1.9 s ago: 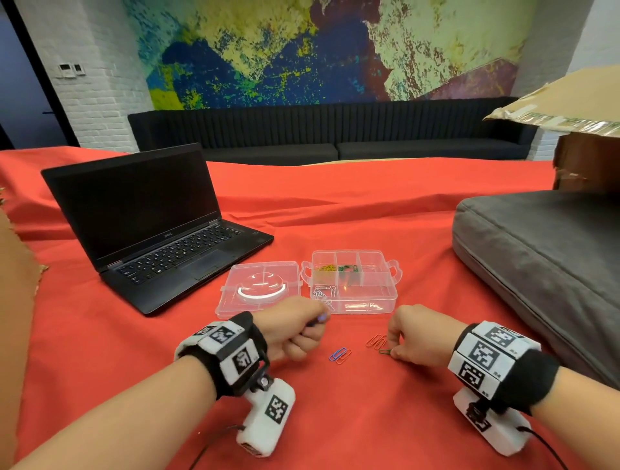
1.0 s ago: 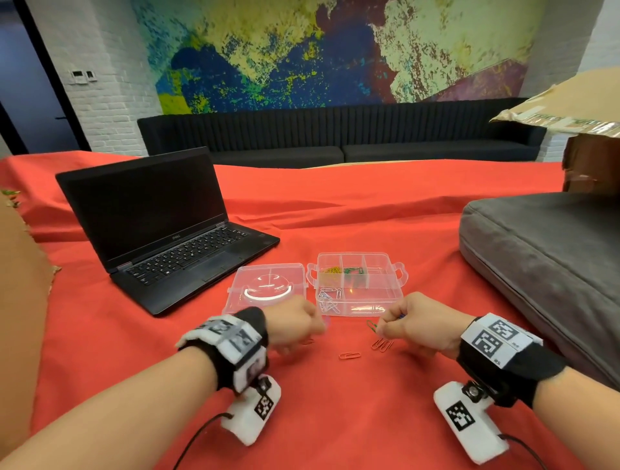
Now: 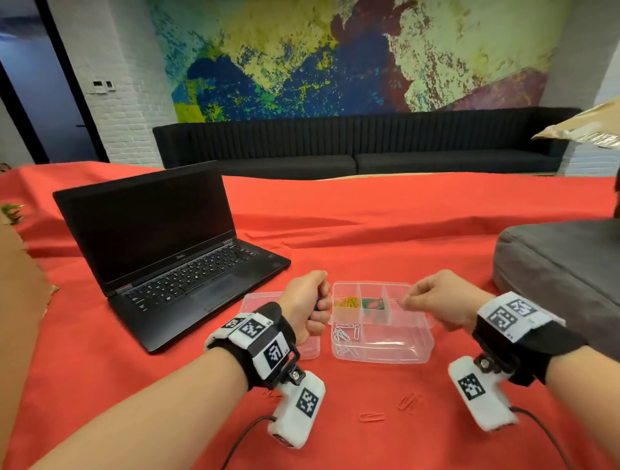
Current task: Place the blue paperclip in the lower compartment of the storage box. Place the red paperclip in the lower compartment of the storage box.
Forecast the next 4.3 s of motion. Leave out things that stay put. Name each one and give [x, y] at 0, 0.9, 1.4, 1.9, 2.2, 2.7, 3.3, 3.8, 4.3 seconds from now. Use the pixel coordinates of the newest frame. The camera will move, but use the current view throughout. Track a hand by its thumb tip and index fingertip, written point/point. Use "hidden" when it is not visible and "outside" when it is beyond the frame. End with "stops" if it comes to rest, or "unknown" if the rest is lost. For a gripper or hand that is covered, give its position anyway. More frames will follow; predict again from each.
blue paperclips: [280, 328] [342, 293] [355, 299] [346, 311] [347, 312] [348, 312] [384, 342] stops
small bunch of red paperclips: [275, 393] [275, 393] [275, 393] [275, 393] [275, 393] [275, 393] [275, 393] [275, 393] [289, 406]
left hand: [325, 277]/[323, 292] [343, 266]/[350, 279] [357, 269]/[365, 286] [353, 289]/[357, 294] [354, 291]/[358, 295] [352, 293]/[357, 295] [386, 272]/[385, 291] [286, 377]/[288, 378] [272, 402]/[284, 407]
right hand: [399, 303]/[408, 311] [394, 277]/[391, 285] [403, 284]/[405, 288] [408, 296]/[406, 302] [406, 301]/[407, 294] [394, 295]/[398, 294] [414, 303]/[408, 310] [414, 387]/[403, 382] [413, 420]/[416, 427]

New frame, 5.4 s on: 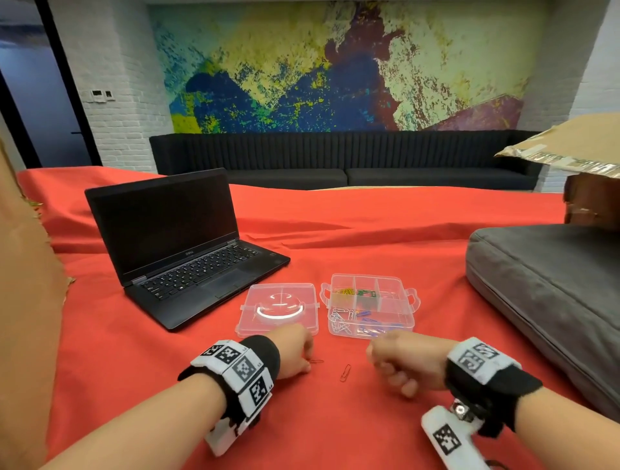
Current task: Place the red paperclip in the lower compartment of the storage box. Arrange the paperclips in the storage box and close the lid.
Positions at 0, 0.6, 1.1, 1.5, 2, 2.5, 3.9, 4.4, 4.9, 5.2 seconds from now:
clear plastic storage box: [369, 306] [369, 306] [369, 306] [369, 306] [369, 306] [370, 305] [370, 339] stops
left hand: [309, 363]/[307, 354] [293, 310]/[295, 319] [255, 307]/[256, 311] [304, 282]/[310, 289] [378, 252]/[380, 263] [349, 281]/[349, 288] [330, 324]/[333, 329] [326, 335]/[324, 341] [323, 340]/[318, 344] [328, 335]/[331, 335]
right hand: [371, 360]/[375, 367] [377, 363]/[373, 362] [347, 359]/[352, 365] [407, 274]/[395, 283] [405, 253]/[398, 268] [399, 305]/[401, 294] [389, 325]/[359, 322] [380, 340]/[353, 348] [399, 339]/[368, 348] [398, 339]/[367, 346]

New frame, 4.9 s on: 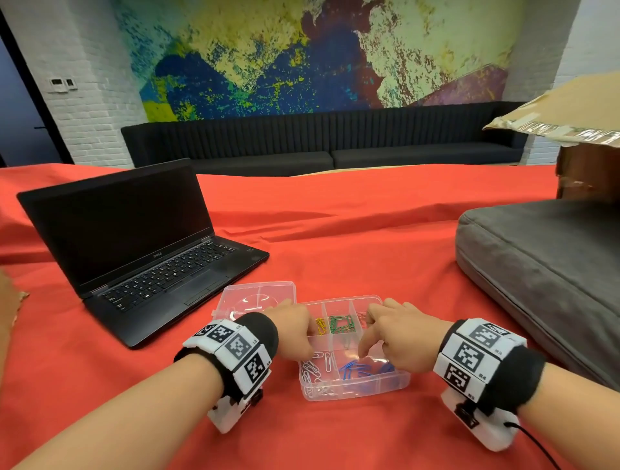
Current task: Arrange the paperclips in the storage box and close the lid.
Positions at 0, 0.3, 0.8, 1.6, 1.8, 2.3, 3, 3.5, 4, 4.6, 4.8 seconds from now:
clear plastic storage box: [351, 350] [350, 350] [349, 349] [332, 356] stops
clear plastic lid with white handle: [254, 301] [254, 301] [254, 311] [259, 291] [303, 301] [337, 316] [328, 330] [329, 332] [327, 333] stops
left hand: [303, 347]/[297, 352] [308, 340]/[312, 339] [265, 352]/[273, 320] [275, 319]/[267, 277] [305, 345]/[300, 294] [280, 298]/[280, 304] [296, 325]/[278, 337] [301, 323]/[278, 325] [297, 327]/[275, 330] [293, 326]/[273, 329] [296, 321]/[272, 325]
right hand: [386, 341]/[352, 353] [384, 341]/[351, 350] [373, 346]/[338, 338] [355, 283]/[343, 269] [341, 258]/[343, 273] [382, 291]/[371, 289] [364, 307]/[365, 313] [360, 319]/[361, 307] [359, 317]/[388, 336] [364, 316]/[388, 331] [364, 315]/[386, 330]

